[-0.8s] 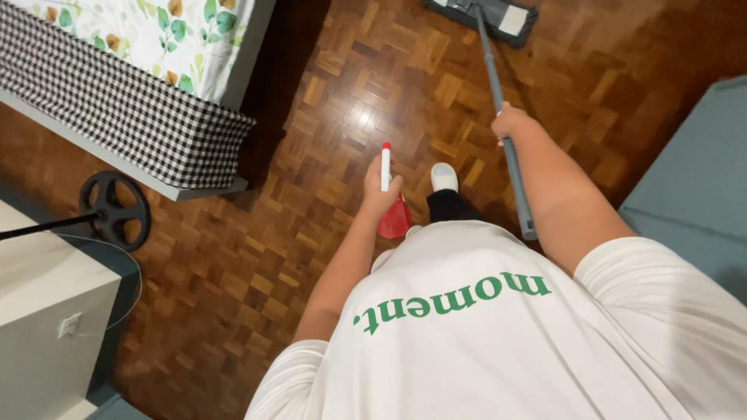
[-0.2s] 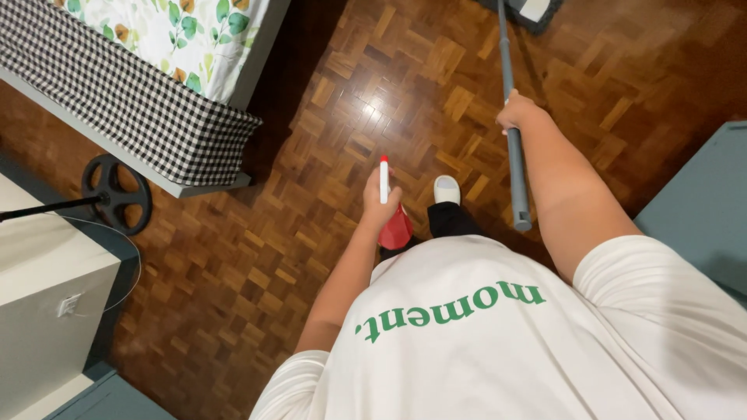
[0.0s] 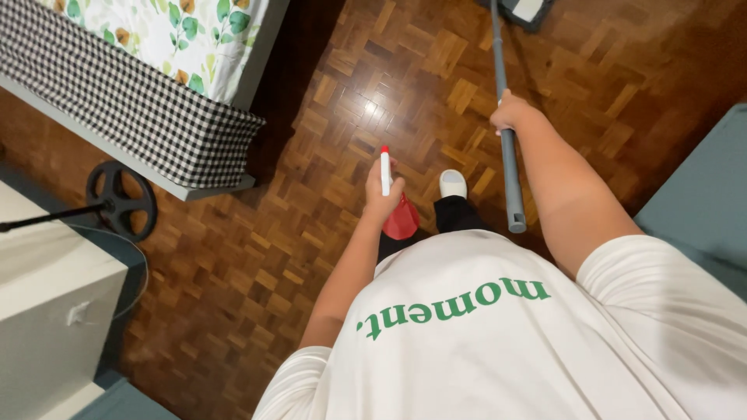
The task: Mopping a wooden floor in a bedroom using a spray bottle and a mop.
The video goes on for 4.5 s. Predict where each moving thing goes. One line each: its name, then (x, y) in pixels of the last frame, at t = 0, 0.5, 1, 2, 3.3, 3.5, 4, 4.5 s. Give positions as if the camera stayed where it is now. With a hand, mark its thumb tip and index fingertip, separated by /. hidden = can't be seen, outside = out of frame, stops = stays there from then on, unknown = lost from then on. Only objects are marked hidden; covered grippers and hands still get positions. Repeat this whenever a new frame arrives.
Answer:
gray flat mop: (502, 87) (429, 147) (400, 157) outside (329, 140) (327, 131) (328, 99) (324, 137)
red spray bottle with white nozzle: (394, 202) (349, 224) (322, 234) (308, 135) (266, 218) (271, 205) (255, 194) (256, 213)
left hand: (399, 182)/(395, 164) (358, 204)/(352, 187) (332, 214)/(325, 197) (313, 123)/(306, 99) (274, 200)/(268, 182) (281, 188)/(274, 167) (261, 179)/(252, 158) (260, 196)/(255, 179)
right hand: (500, 136)/(506, 105) (433, 199)/(441, 175) (410, 206)/(419, 181) (388, 24)/(390, 4) (344, 186)/(350, 161) (332, 172)/(344, 150) (325, 121)/(335, 107) (333, 177)/(340, 160)

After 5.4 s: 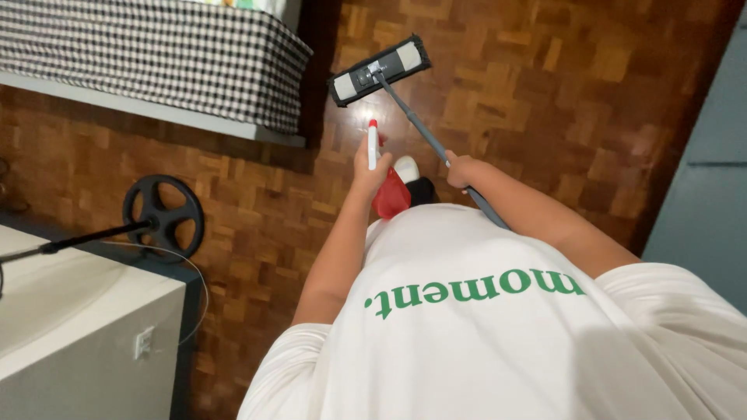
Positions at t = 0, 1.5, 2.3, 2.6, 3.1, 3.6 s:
gray flat mop: (424, 131) (457, 131) (470, 72) (497, 101) (527, 159) (511, 198)
red spray bottle with white nozzle: (385, 180) (411, 192) (373, 180) (406, 181) (465, 227) (444, 288)
left hand: (389, 158)/(384, 138) (427, 171)/(419, 146) (387, 164)/(386, 140) (418, 162)/(409, 137) (477, 208)/(470, 184) (450, 269)/(440, 252)
right hand: (456, 178)/(452, 154) (465, 169)/(472, 153) (465, 94)/(472, 95) (499, 129)/(508, 122) (547, 198)/(553, 177) (513, 219)/(520, 230)

